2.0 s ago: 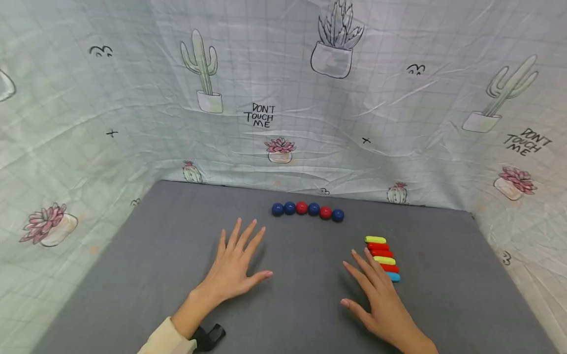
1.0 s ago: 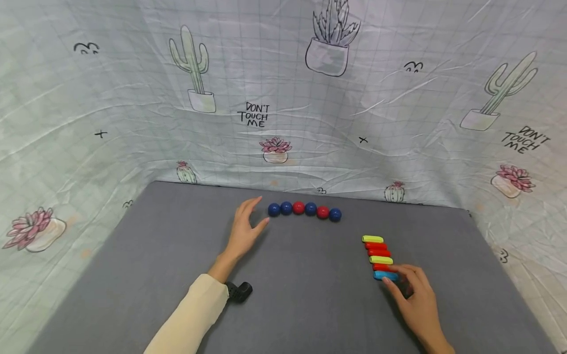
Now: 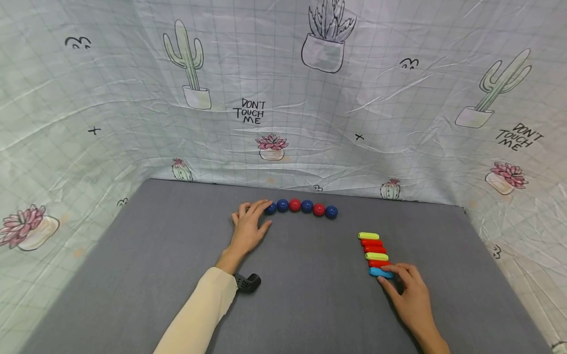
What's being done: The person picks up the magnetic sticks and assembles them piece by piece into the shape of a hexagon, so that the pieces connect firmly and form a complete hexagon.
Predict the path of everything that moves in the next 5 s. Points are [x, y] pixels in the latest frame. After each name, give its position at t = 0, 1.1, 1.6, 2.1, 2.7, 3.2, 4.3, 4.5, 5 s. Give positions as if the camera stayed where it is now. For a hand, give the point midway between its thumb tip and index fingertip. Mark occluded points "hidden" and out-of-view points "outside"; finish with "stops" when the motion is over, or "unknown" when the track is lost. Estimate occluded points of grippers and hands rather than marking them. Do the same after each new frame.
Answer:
dark blue magnetic ball: [270, 208] [292, 224] [296, 229] [287, 233] [284, 258] [287, 269] [291, 274] stops
light blue magnetic stick: [381, 272] [380, 275] [381, 276] [373, 274] [336, 266] [320, 271] [315, 277] [312, 277] [311, 279]
left hand: [270, 213] [291, 225] [298, 230] [288, 235] [287, 260] [289, 271] [293, 277] stops
right hand: [381, 277] [380, 279] [380, 280] [371, 277] [335, 270] [319, 273] [313, 279] stops

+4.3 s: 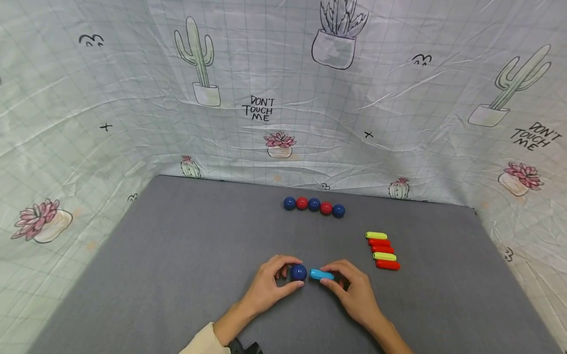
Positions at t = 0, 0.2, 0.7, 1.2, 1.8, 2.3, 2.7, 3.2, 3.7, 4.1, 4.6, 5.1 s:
dark blue magnetic ball: [299, 272] [299, 273] [299, 274] [290, 277] [284, 277] [281, 276] stops
light blue magnetic stick: [322, 275] [320, 276] [319, 277] [309, 273] [300, 266] [297, 266] stops
dark blue magnetic ball: [338, 210] [338, 210] [338, 210] [338, 210] [338, 210] [338, 210] [338, 210] [337, 210] [337, 214] [335, 220] [334, 229] [325, 244]
right hand: [320, 278] [319, 279] [318, 279] [310, 271] [302, 261] [313, 241] [334, 212] [336, 212] [334, 215] [332, 219] [331, 228] [323, 246]

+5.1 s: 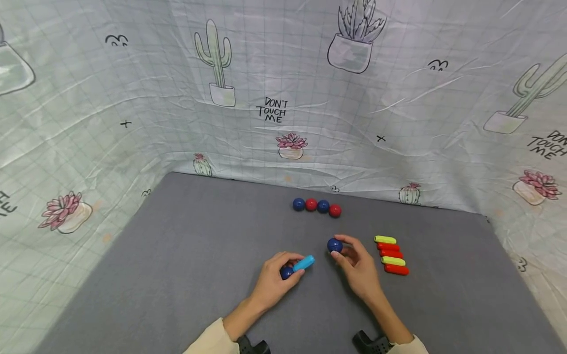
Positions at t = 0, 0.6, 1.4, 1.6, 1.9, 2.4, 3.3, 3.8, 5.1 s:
dark blue magnetic ball: [287, 272] [287, 273] [287, 274] [287, 275] [286, 277] [289, 300] [285, 301] stops
light blue magnetic stick: [303, 264] [303, 263] [305, 266] [304, 268] [302, 270] [299, 282] [294, 284] stops
dark blue magnetic ball: [335, 246] [326, 254] [322, 257] [320, 258] [316, 259] [310, 261] [303, 261] stops
red magnetic stick: [397, 269] [397, 269] [397, 269] [397, 269] [397, 269] [397, 269] [397, 269] [395, 268] [377, 260]
right hand: [332, 248] [322, 256] [318, 260] [317, 261] [314, 262] [310, 264] [372, 260] [393, 269] [375, 262]

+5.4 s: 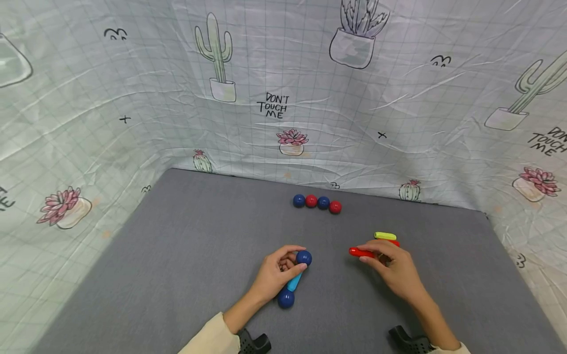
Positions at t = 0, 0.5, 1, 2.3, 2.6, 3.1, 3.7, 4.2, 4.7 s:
dark blue magnetic ball: [304, 258] [303, 258] [304, 258] [290, 259] [285, 261] stops
red magnetic stick: [361, 254] [341, 255] [330, 259] [310, 254] [303, 253] stops
right hand: [359, 256] [338, 258] [326, 263] [306, 256] [302, 253] [324, 225] [342, 218] [336, 212] [331, 215]

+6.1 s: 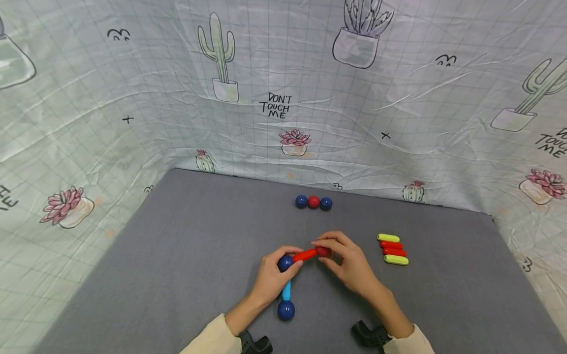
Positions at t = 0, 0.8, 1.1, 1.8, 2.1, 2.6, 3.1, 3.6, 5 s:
yellow magnetic stick: [389, 238] [389, 238] [389, 238] [389, 238] [389, 238] [389, 237] [390, 239] [390, 238] [348, 244]
right hand: [315, 254] [318, 253] [348, 242] [386, 235] [390, 236] [389, 238] [389, 238] [389, 237] [344, 245]

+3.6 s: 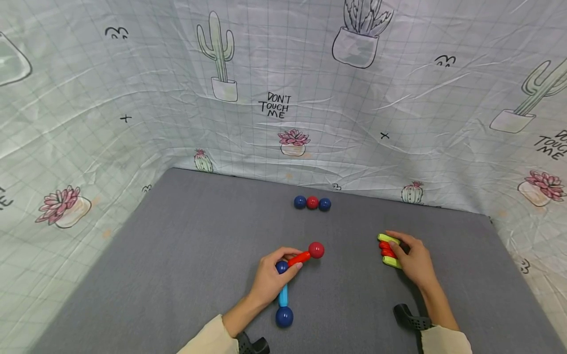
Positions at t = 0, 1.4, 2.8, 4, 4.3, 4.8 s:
dark blue magnetic ball: [284, 317] [285, 316] [290, 326] [306, 330] [309, 333] [310, 332]
light blue magnetic stick: [283, 294] [284, 294] [283, 302] [289, 311] [291, 317] [291, 317]
dark blue magnetic ball: [282, 266] [282, 266] hidden [274, 295] [274, 302] [273, 304]
red magnetic stick: [299, 259] [299, 258] [298, 261] [282, 277] [278, 283] [278, 285]
red magnetic ball: [316, 250] [316, 249] [306, 251] [287, 253] [283, 258] [281, 257]
yellow magnetic stick: [389, 239] [347, 245] [325, 248] [305, 246] [300, 247] [298, 247]
left hand: [300, 261] [300, 260] [297, 254] stops
right hand: [387, 238] [343, 246] [321, 248] [302, 245] [297, 246] [315, 220]

